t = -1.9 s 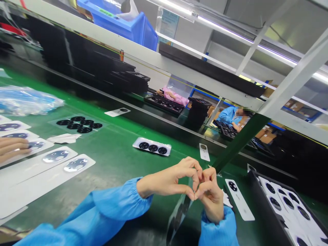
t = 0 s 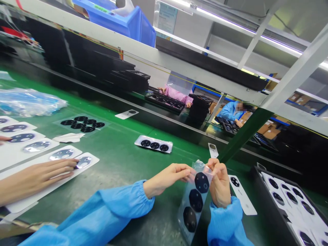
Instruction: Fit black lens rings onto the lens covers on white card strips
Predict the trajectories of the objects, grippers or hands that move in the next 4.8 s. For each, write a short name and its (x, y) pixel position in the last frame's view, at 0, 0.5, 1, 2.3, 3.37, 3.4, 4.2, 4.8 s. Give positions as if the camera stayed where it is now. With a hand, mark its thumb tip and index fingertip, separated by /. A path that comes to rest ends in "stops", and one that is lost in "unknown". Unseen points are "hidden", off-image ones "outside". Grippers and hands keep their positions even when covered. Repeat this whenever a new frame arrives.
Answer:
clear film sheet with six black lens rings: (195, 201) (189, 188) (188, 183) (200, 166) (188, 167) (183, 169) (186, 174) (185, 175)
left hand: (192, 170)/(196, 176) (190, 159)/(189, 162) (190, 156)/(187, 159) (187, 190)/(177, 173) (177, 171)/(177, 153) (177, 171)/(178, 150) (182, 158)/(182, 162) (191, 153)/(184, 156)
right hand: (214, 171)/(214, 175) (208, 166)/(209, 169) (206, 167)/(208, 170) (218, 152)/(220, 155) (222, 163)/(226, 158) (220, 164)/(225, 158) (191, 162)/(190, 163) (201, 164)/(200, 164)

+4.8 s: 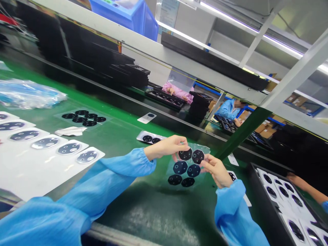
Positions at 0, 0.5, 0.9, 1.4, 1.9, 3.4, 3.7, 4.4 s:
clear film sheet with six black lens rings: (187, 168) (193, 170) (186, 168) (186, 168) (188, 170) (185, 170) stops
left hand: (193, 148)/(186, 151) (196, 159)/(191, 160) (180, 169)/(179, 165) (184, 150)/(182, 148) (184, 151)/(183, 152) (185, 153)/(185, 150) unknown
right hand: (202, 159)/(201, 159) (210, 153)/(211, 146) (198, 172)/(196, 174) (194, 160)/(193, 159) (197, 161)/(198, 159) (183, 153)/(184, 151) stops

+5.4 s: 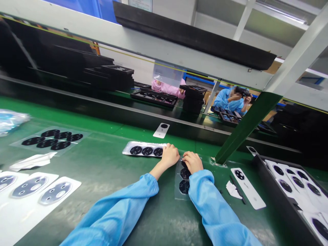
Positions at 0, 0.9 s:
left hand: (181, 153)/(179, 148) (192, 161)/(193, 156)
right hand: (182, 159)/(182, 157) (192, 170)/(188, 174)

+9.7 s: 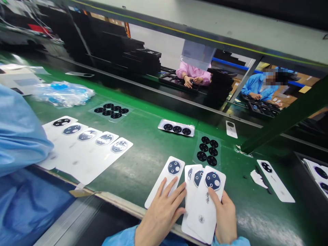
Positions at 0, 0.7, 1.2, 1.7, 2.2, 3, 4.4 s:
white phone back cover: (187, 195) (188, 196) (187, 187) stops
white phone back cover: (193, 198) (209, 204) (215, 200) (211, 198) (209, 192) stops
white phone back cover: (207, 203) (226, 206) (239, 211) (231, 207) (230, 201) stops
left hand: (183, 208)/(189, 191) (175, 197)/(190, 190) (205, 233)/(218, 213) (196, 216)/(210, 213) (206, 196)/(211, 191) (205, 185)/(208, 184) (170, 168)/(173, 170)
right hand: (210, 188)/(207, 184) (227, 188)/(225, 185) (239, 189)/(235, 192) (237, 192)/(237, 181) (238, 188)/(230, 183) (235, 186)/(227, 181) (198, 176)/(191, 171)

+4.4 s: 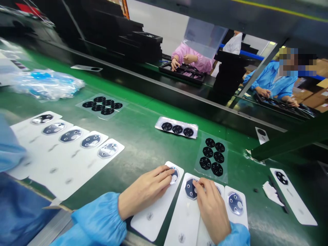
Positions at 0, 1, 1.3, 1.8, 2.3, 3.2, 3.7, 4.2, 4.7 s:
small black finger cot: (255, 191) (255, 191) (255, 191) (255, 191) (255, 191) (265, 213) (266, 226) (267, 244) outside
left hand: (167, 182)/(171, 182) (189, 213)/(195, 199) outside/(241, 233) outside/(239, 232) outside/(242, 233) (237, 240)/(242, 236) unknown
right hand: (202, 191)/(192, 184) (239, 191)/(234, 187) (237, 191)/(237, 194) (239, 190)/(239, 194) (282, 186)/(274, 183) (253, 204)/(249, 202) unknown

